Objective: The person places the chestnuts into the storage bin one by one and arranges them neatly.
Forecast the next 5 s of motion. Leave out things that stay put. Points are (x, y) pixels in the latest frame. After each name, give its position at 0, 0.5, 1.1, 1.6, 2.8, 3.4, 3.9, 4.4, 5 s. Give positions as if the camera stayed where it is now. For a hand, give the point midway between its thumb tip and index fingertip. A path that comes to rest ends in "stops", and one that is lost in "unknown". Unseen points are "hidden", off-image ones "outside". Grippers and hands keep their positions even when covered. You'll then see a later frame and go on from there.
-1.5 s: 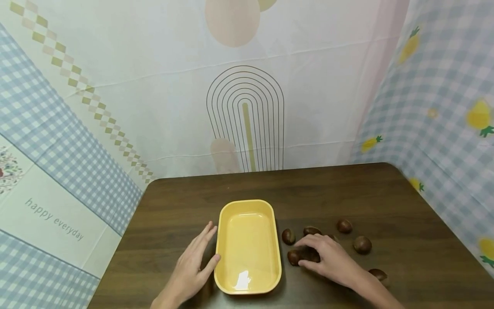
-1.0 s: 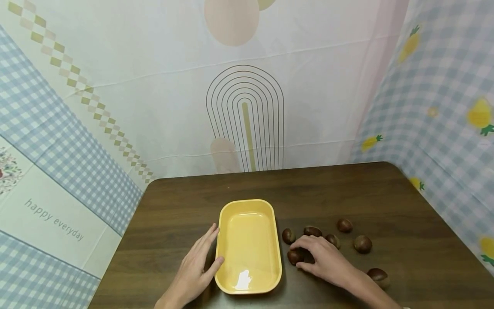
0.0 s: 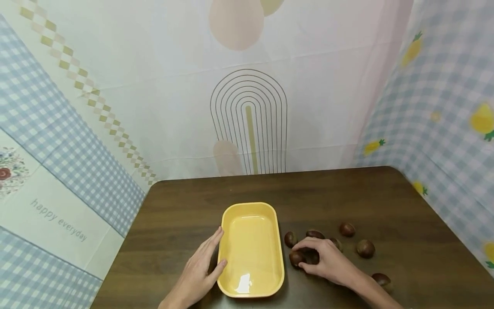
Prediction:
brown chestnut: (296, 257) (290, 237) (252, 242) (236, 260) (235, 284) stops
right hand: (297, 257) (290, 237) (254, 243) (238, 261) (235, 280) (243, 248) (276, 220) (289, 223) (291, 230)

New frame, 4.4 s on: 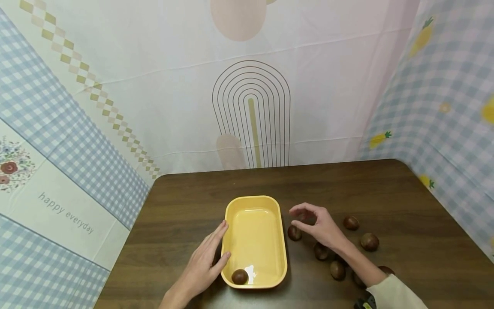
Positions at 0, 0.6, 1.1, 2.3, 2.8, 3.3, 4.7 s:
brown chestnut: (294, 233) (294, 233) (294, 232) (294, 221) (292, 207) (271, 209) (237, 256)
right hand: (292, 218) (294, 224) (295, 229) (295, 221) (292, 208) (272, 209) (235, 258)

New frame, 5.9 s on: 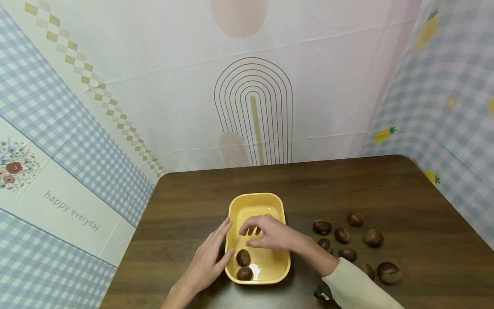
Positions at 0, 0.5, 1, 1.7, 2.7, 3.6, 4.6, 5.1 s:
dark brown chestnut: (322, 227) (322, 227) (322, 227) (322, 227) (321, 226) (322, 226) (307, 207) (286, 207)
right hand: (246, 239) (267, 215) (295, 205) (316, 218) (320, 224) (320, 224) (306, 206) (285, 207)

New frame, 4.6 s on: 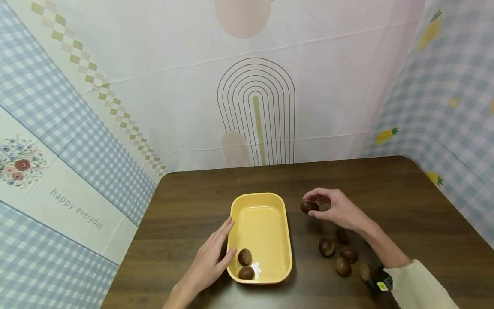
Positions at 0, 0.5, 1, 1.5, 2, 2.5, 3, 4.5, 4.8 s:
dark brown chestnut: (309, 207) (288, 207) (268, 214) (253, 227) (247, 236) (244, 241) stops
right hand: (307, 206) (286, 207) (267, 214) (252, 228) (245, 237) (244, 239) (246, 228) (342, 198) (352, 203)

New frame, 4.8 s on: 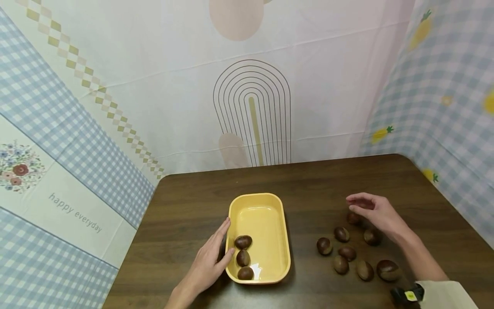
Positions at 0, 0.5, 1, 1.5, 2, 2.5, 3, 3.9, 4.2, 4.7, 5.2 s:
reddish-brown chestnut: (354, 218) (354, 218) (353, 217) (353, 218) (348, 212) (335, 206) (315, 199) (278, 206) (268, 209) (253, 217) (245, 227)
right hand: (348, 202) (351, 211) (350, 215) (349, 215) (345, 210) (332, 204) (312, 198) (276, 207) (267, 209) (251, 218) (244, 227)

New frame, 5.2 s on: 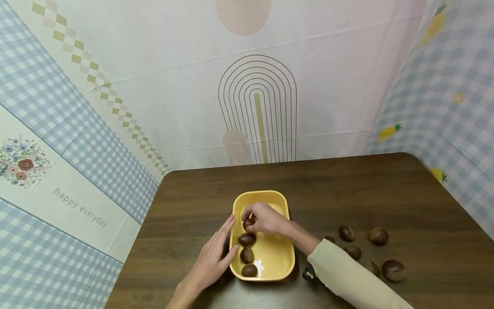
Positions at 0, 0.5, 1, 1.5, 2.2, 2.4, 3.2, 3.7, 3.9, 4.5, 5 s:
brown chestnut: (330, 239) (330, 239) (330, 239) (330, 239) (330, 239) (330, 239) (330, 239) (330, 246) (330, 247) (325, 235) (311, 217)
right hand: (247, 225) (245, 225) (247, 217) (267, 204) (302, 208) (309, 215) (320, 237) (321, 246) (322, 248) (318, 234) (306, 217)

